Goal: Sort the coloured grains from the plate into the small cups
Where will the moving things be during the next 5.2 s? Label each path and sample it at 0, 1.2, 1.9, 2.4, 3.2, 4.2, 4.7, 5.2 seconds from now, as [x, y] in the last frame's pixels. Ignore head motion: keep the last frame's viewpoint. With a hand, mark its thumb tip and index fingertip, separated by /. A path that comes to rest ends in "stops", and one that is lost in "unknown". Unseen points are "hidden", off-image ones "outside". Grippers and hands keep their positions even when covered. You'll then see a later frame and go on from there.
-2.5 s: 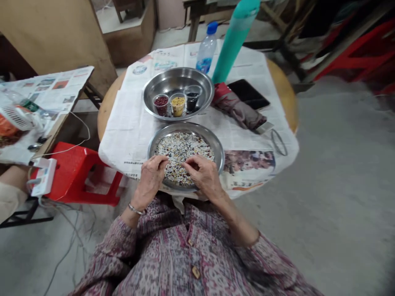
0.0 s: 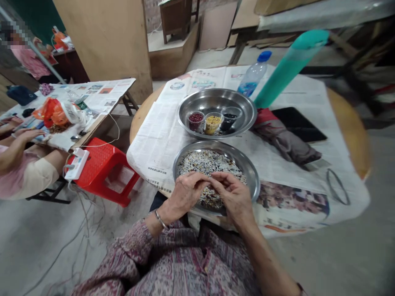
left hand: [207, 181]/[210, 182] [203, 176]/[205, 178] [195, 114]/[200, 112] [205, 196]/[214, 188] [207, 192]/[211, 182] [221, 196]/[227, 196] [201, 168]/[204, 170] [200, 193]/[201, 194]
right hand: [209, 178]/[211, 176] [212, 185]/[207, 174] [214, 185]/[210, 184] [237, 185]/[233, 178] [232, 185]/[229, 178] [238, 188]/[236, 181] [236, 186]/[233, 179] [231, 182]/[227, 176]

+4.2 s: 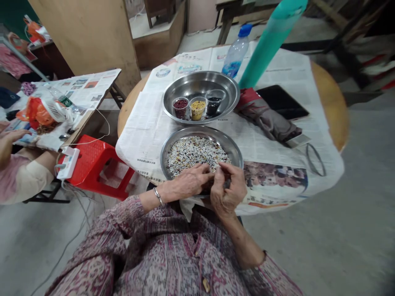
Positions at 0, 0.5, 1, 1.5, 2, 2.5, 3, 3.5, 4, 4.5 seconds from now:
left hand: [206, 180]/[212, 179] [187, 155]/[191, 157] [186, 179]/[187, 180] [183, 179]/[180, 185] stops
right hand: [219, 170]/[217, 164] [217, 169]/[215, 162] [214, 165]/[210, 160] [205, 163]/[199, 164] [205, 163]/[200, 163] [206, 162]/[202, 161] [208, 160]/[205, 161] [207, 160]/[205, 163] [206, 160]/[204, 161] [198, 166]/[193, 165]

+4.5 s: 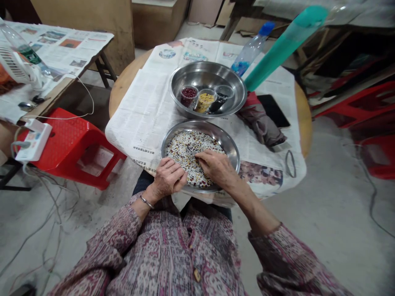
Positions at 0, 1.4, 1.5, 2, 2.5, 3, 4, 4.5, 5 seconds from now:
left hand: [186, 172]/[181, 180] [186, 172]/[180, 179] [186, 172]/[180, 180] [185, 173]/[179, 180] [183, 173]/[178, 181] [184, 175]/[178, 181] [183, 173]/[176, 176] [189, 179]/[189, 174] [215, 159]/[216, 159]
right hand: [198, 159]/[192, 158] [198, 159]/[193, 159] [199, 158]/[194, 158] [198, 151]/[194, 150] [193, 84]/[188, 85] [212, 152]/[207, 151] [204, 161]/[196, 154] [217, 167]/[211, 163] [227, 169]/[224, 162]

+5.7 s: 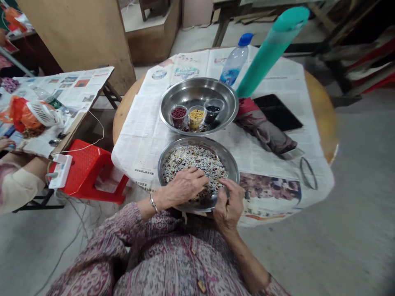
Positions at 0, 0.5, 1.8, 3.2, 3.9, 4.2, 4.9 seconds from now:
small bunch of red beans: hidden hidden hidden [192, 183] [186, 186] [186, 166] [186, 125]
left hand: [204, 186]/[204, 184] [196, 197]/[197, 197] [214, 170]/[216, 171] [200, 180]/[200, 179] [196, 179]/[195, 179] unknown

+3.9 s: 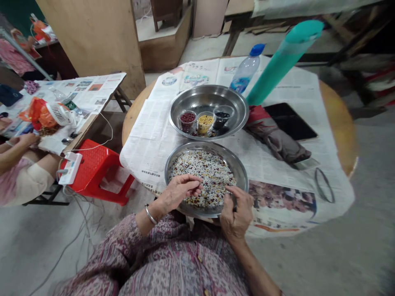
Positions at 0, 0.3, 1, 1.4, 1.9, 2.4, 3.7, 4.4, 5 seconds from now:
small bunch of red beans: [193, 188] [194, 169] [196, 129] [186, 147] [182, 113] hidden hidden hidden hidden

